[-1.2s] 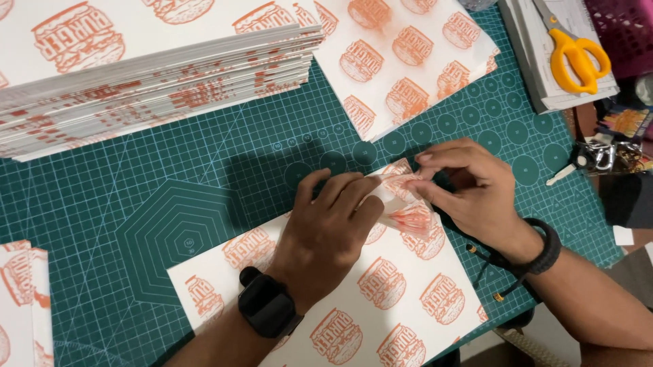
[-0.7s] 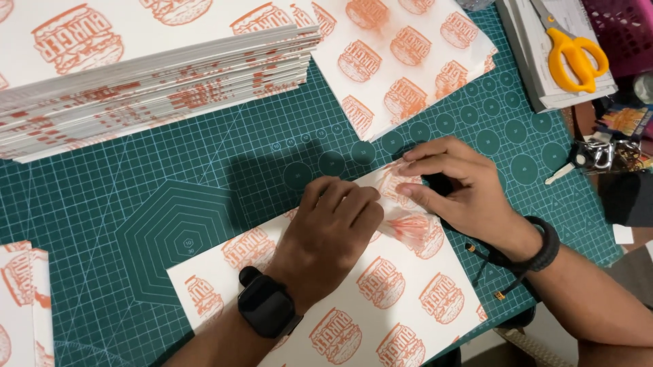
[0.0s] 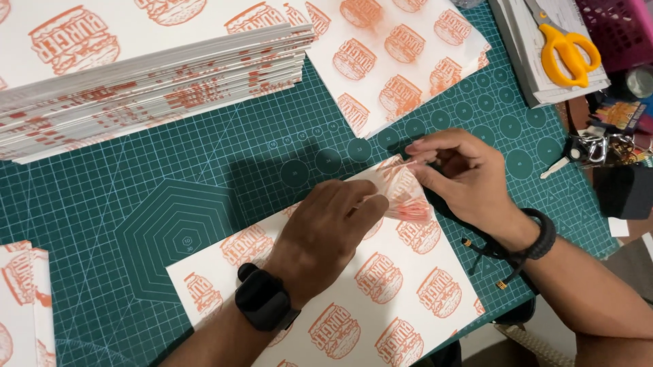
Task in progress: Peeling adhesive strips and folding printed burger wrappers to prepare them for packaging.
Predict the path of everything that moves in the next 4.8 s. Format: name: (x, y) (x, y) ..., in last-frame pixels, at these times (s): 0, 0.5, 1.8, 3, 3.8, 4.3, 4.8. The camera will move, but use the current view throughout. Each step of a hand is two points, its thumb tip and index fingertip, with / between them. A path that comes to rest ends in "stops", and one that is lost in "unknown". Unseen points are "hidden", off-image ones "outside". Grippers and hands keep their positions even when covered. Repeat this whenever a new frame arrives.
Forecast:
left hand: (364, 213)/(381, 208) (372, 218)/(390, 210) (368, 208)/(388, 185) (348, 210)/(367, 210) (356, 203)/(374, 206) (355, 204)/(370, 208) (361, 208)/(369, 202)
right hand: (415, 170)/(416, 149) (415, 173)/(414, 159) (429, 199)/(430, 182) (417, 193)/(420, 172) (402, 186)/(404, 156) (404, 179)/(409, 150) (423, 251)/(422, 164)

